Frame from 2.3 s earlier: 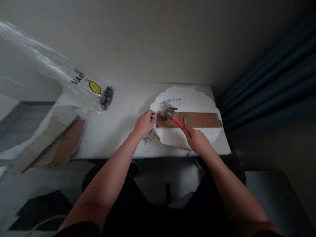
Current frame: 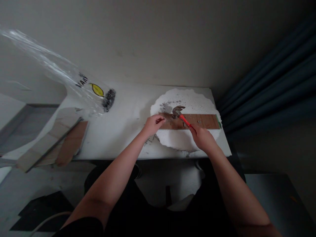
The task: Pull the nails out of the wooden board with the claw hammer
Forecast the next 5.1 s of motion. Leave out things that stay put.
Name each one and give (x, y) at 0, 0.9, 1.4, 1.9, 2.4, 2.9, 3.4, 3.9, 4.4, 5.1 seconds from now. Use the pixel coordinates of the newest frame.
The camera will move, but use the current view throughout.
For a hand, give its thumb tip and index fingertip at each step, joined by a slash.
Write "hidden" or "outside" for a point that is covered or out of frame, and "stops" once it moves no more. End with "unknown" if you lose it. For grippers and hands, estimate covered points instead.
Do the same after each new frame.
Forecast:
left hand: (165, 121)/(165, 122) (157, 123)/(159, 123) (162, 119)/(162, 118) (165, 121)/(164, 120) (166, 121)/(165, 120) (166, 121)/(166, 120) (166, 121)/(166, 120) (165, 122)/(163, 113) stops

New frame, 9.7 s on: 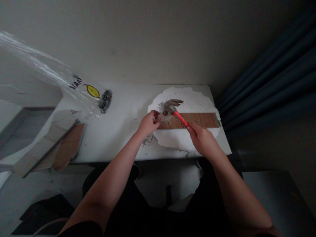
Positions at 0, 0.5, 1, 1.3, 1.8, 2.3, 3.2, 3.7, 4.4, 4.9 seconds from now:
claw hammer with red handle: (178, 115) (173, 121) (176, 121) (178, 120) (178, 120) (176, 121) (175, 121) (182, 119) stops
small metal nail: hidden hidden hidden hidden hidden hidden hidden hidden (144, 114) (165, 117)
left hand: (158, 123)/(159, 116) (156, 122)/(158, 118) (158, 121)/(158, 118) (165, 123)/(163, 120) (166, 124)/(164, 120) (165, 125)/(162, 119) (144, 129)/(146, 129) (149, 129)/(149, 130) (144, 115)/(144, 113) (165, 119)/(165, 118)

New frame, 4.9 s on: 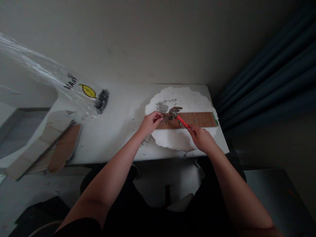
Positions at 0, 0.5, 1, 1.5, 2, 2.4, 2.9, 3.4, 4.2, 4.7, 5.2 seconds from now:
claw hammer with red handle: (180, 119) (180, 119) (180, 119) (180, 119) (179, 117) (173, 115) (173, 117) (174, 116) (176, 115) (174, 116) (172, 118)

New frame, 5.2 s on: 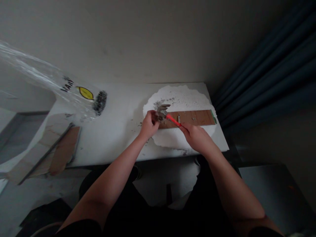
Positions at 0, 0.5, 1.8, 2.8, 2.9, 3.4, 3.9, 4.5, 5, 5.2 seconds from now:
claw hammer with red handle: (170, 118) (172, 114) (170, 120) (176, 119) stops
small metal nail: hidden hidden hidden hidden hidden hidden (144, 120) (157, 114) (161, 118) (161, 118)
left hand: (157, 123)/(156, 114) (162, 122)/(159, 121) (151, 118)/(151, 112) (147, 132)/(146, 131) (148, 132)/(148, 130) (148, 133)/(147, 130) (143, 121)/(142, 119) (156, 116)/(156, 117) (162, 119)/(161, 119) (162, 119)/(162, 119)

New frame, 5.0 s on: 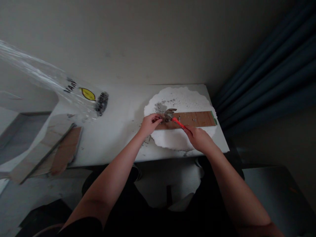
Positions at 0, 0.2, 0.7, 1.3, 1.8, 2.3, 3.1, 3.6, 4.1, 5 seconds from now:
left hand: (162, 120)/(162, 119) (162, 120)/(162, 120) (163, 121)/(162, 121) (163, 121)/(163, 120) (163, 121)/(160, 114) stops

